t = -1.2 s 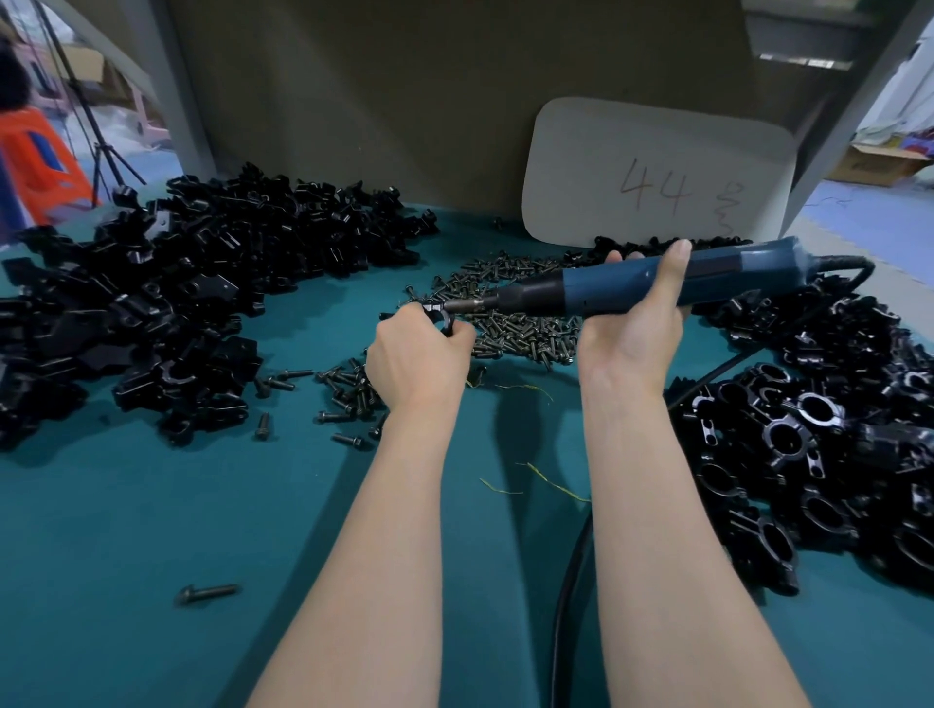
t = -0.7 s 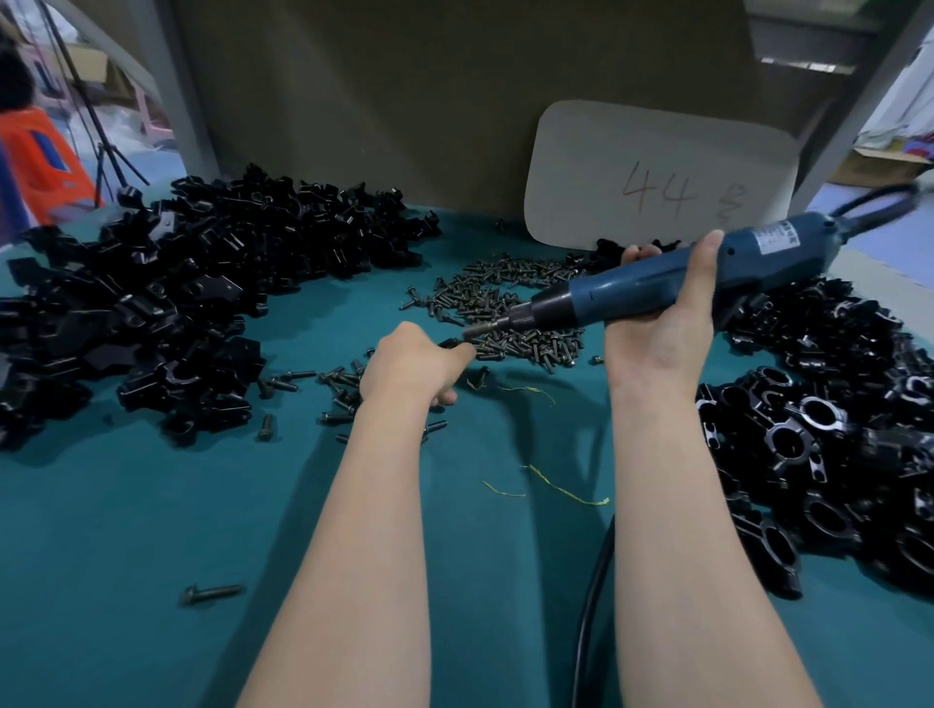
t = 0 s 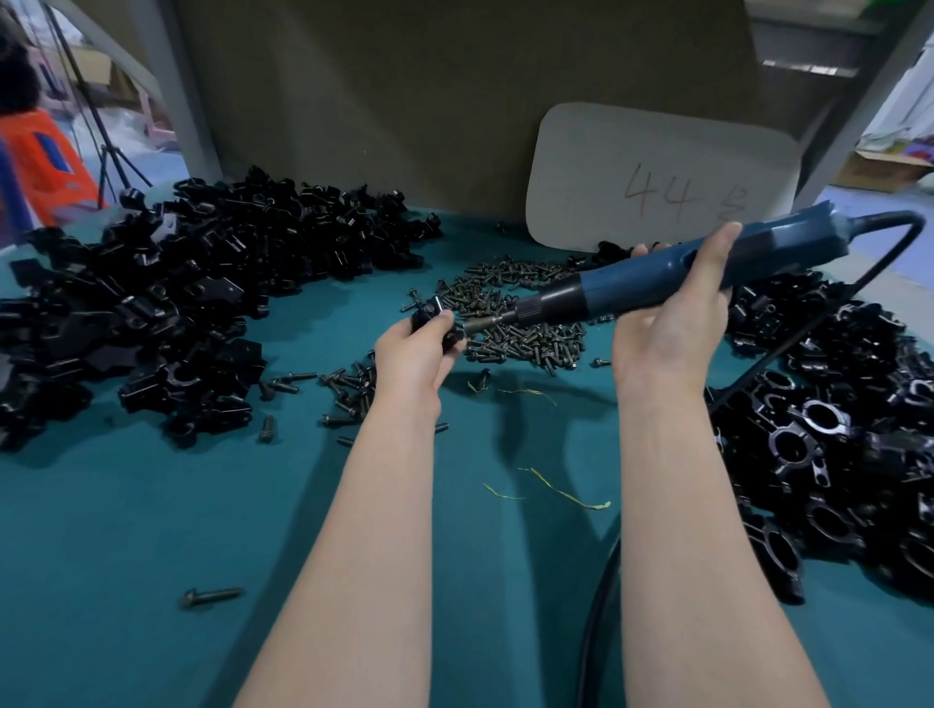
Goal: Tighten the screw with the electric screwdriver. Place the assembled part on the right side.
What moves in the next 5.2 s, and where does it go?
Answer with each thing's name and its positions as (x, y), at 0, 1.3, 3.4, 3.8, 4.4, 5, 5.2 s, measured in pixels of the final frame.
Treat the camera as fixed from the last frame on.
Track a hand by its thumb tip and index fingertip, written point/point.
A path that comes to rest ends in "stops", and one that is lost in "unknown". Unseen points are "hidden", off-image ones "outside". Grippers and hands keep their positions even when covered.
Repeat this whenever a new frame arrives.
blue electric screwdriver: (671, 273) (639, 218) hidden hidden (708, 278) (702, 267) (735, 247)
black metal clamp: (439, 323) (413, 322) (525, 366) (511, 353) (475, 314) (463, 310) (441, 319)
left hand: (451, 316)/(447, 320) (426, 313)/(430, 322) (518, 340)/(523, 358) (502, 324)/(509, 344) (458, 307)/(456, 295) (437, 296)/(445, 295) (429, 308)/(433, 303)
right hand: (718, 231)/(699, 237) (601, 200)/(648, 200) unknown

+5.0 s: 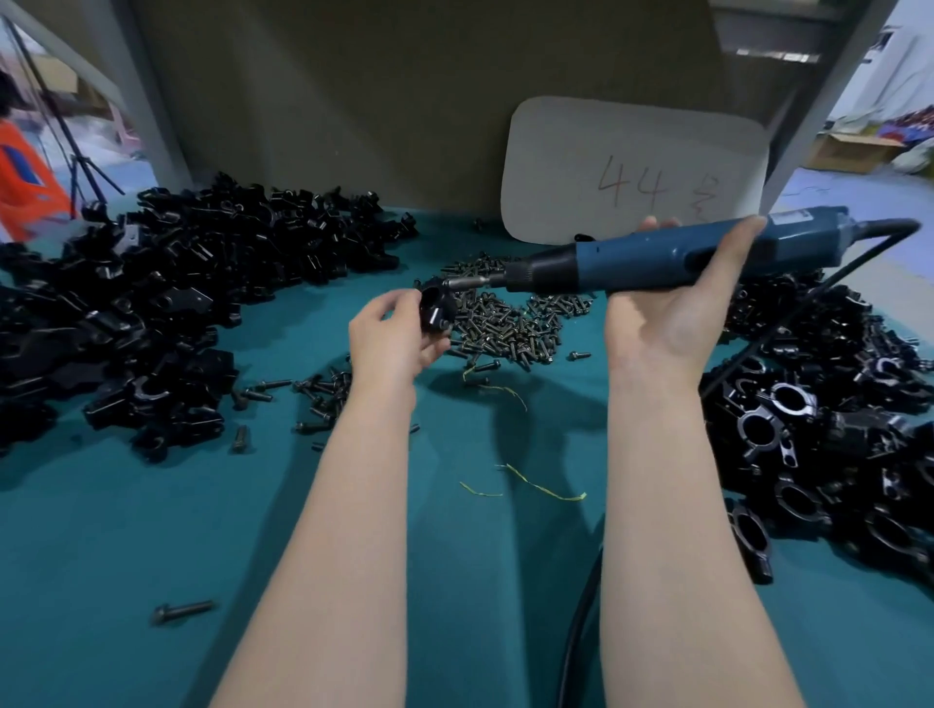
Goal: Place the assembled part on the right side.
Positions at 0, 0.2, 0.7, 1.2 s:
blue electric screwdriver: (664, 257) (694, 237) (575, 363) hidden
black metal clamp: (435, 309) (414, 319) (420, 301) (660, 319)
left hand: (408, 296)/(416, 296) (401, 309)/(405, 304) (406, 259)/(419, 275) (651, 288)/(663, 292)
right hand: (739, 219)/(702, 203) (738, 198)/(719, 184) (552, 316)/(643, 273) (693, 312)/(649, 331)

